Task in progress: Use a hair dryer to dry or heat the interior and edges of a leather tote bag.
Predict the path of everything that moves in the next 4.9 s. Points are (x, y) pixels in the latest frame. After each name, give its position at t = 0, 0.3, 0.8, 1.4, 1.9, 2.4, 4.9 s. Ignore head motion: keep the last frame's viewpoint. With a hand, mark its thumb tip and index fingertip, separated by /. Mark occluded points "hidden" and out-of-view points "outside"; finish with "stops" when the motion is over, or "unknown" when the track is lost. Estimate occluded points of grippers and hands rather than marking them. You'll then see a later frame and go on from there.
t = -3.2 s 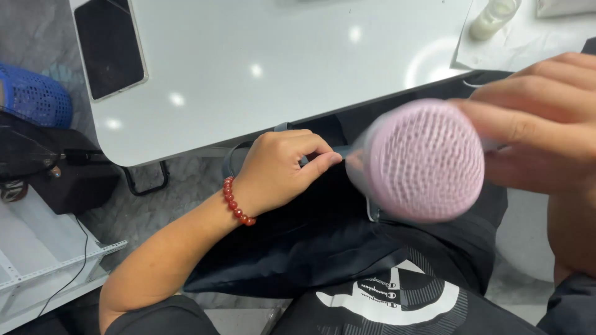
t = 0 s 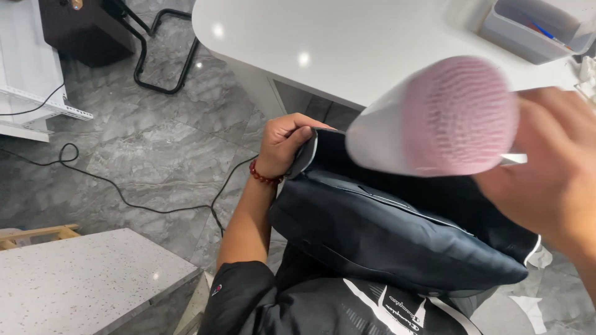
pink and white hair dryer: (436, 119) (344, 145) (321, 161) (333, 179) (344, 183) (426, 108) hidden
dark navy leather tote bag: (396, 219) (393, 225) (396, 225) (397, 219) (400, 224) (386, 213) (412, 216)
left hand: (310, 127)/(322, 130) (308, 123)/(319, 123) (308, 126)/(316, 124) (297, 124)/(310, 124) (294, 124)/(310, 122) (277, 127)/(272, 130) (502, 187)/(471, 185)
right hand: (473, 151)/(486, 112) (392, 142)/(390, 97) (367, 140)/(360, 100) (374, 142)/(365, 113) (383, 143)/(373, 113) (473, 124)/(482, 78) unknown

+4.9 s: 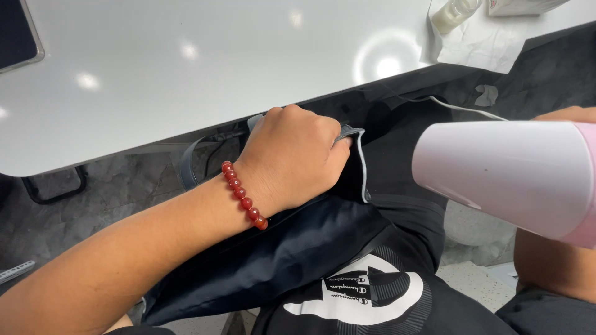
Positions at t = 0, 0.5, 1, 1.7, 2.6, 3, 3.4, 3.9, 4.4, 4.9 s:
pink and white hair dryer: hidden hidden (484, 139) (499, 139) (467, 176) (457, 225) (395, 187) (420, 230) (432, 269) (456, 247)
dark navy leather tote bag: (284, 242) (279, 238) (280, 237) (287, 237) (287, 232) (285, 232) (274, 237) (269, 238) (277, 234) (273, 232)
left hand: (346, 141)/(322, 157) (352, 143)/(344, 150) (349, 143)/(342, 146) (359, 156)/(336, 160) (347, 128)/(332, 135) (344, 128)/(332, 134) (348, 130)/(337, 133) (272, 205)/(276, 173) (270, 214)/(274, 193) (263, 217)/(282, 196)

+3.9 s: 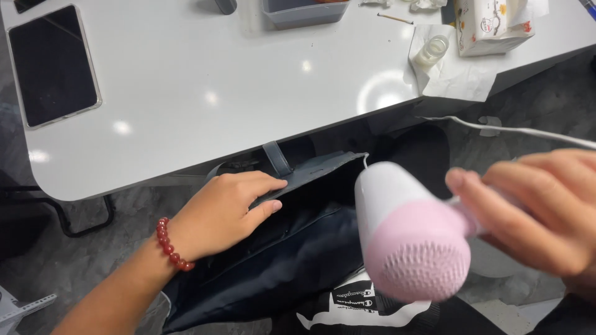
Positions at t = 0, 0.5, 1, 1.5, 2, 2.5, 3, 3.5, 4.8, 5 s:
pink and white hair dryer: (413, 233) (431, 275) (451, 252) (468, 239) (435, 223) (411, 189) (406, 218) (425, 224) (424, 228) (417, 191)
left hand: (280, 213)/(285, 186) (279, 222)/(283, 204) (272, 225)/(290, 206) (305, 247)/(286, 180) (304, 250)/(290, 185) (303, 251)/(293, 187) (302, 250)/(290, 186) stops
right hand: (456, 201)/(452, 176) (466, 239)/(464, 232) (478, 219)/(484, 191) (491, 191)/(499, 177) (457, 233)/(470, 153) (418, 157)/(436, 122) (415, 184)/(424, 143) (424, 200)/(438, 138) (426, 202)/(428, 159) (418, 171)/(426, 128)

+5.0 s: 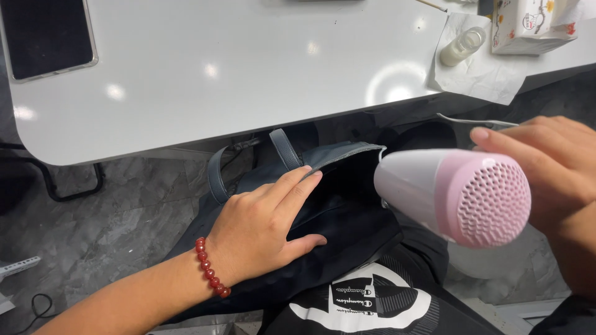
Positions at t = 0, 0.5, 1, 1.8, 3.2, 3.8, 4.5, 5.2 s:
pink and white hair dryer: (454, 195) (434, 219) (464, 202) (446, 239) (458, 242) (485, 156) (473, 200) (461, 171)
right hand: (456, 174)/(478, 129) (445, 188)/(453, 147) (476, 218)/(491, 132) (453, 212)/(461, 163) (459, 214)/(467, 164) (487, 170)/(508, 125) (451, 209)/(503, 121) (473, 135)/(488, 100)

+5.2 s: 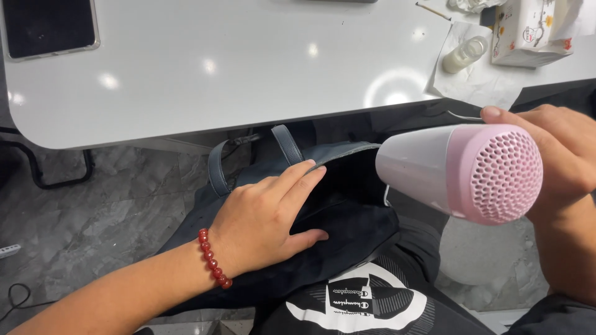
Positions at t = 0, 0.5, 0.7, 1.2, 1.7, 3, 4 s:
pink and white hair dryer: (463, 173) (472, 163) (475, 140) (463, 186) (479, 173) (505, 172) (457, 212)
left hand: (322, 241)/(318, 170) (320, 243)/(318, 175) (320, 241)/(321, 178) (323, 243)/(318, 179) (323, 245)/(320, 177) (325, 245)/(315, 181) (324, 245)/(313, 183)
right hand: (475, 138)/(492, 105) (457, 162)/(499, 107) (462, 146)/(503, 100) (462, 159)/(489, 120) (476, 150)/(509, 114) (466, 202)/(491, 156) (463, 177)/(487, 142)

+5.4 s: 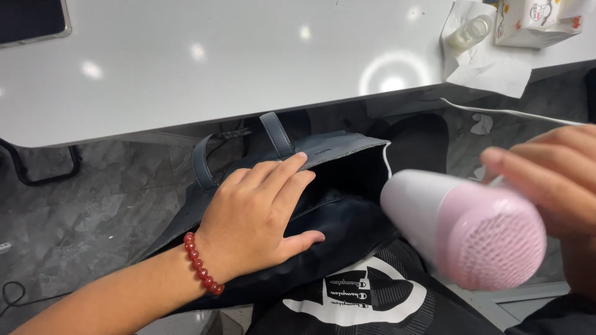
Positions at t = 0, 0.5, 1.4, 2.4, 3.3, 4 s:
pink and white hair dryer: (464, 228) (467, 252) (467, 138) (463, 241) (477, 158) (461, 265)
right hand: (467, 208)/(488, 151) (476, 250)/(488, 176) (457, 146)/(492, 99) (465, 220)/(488, 169) (475, 136)/(502, 105) (482, 233)/(493, 189)

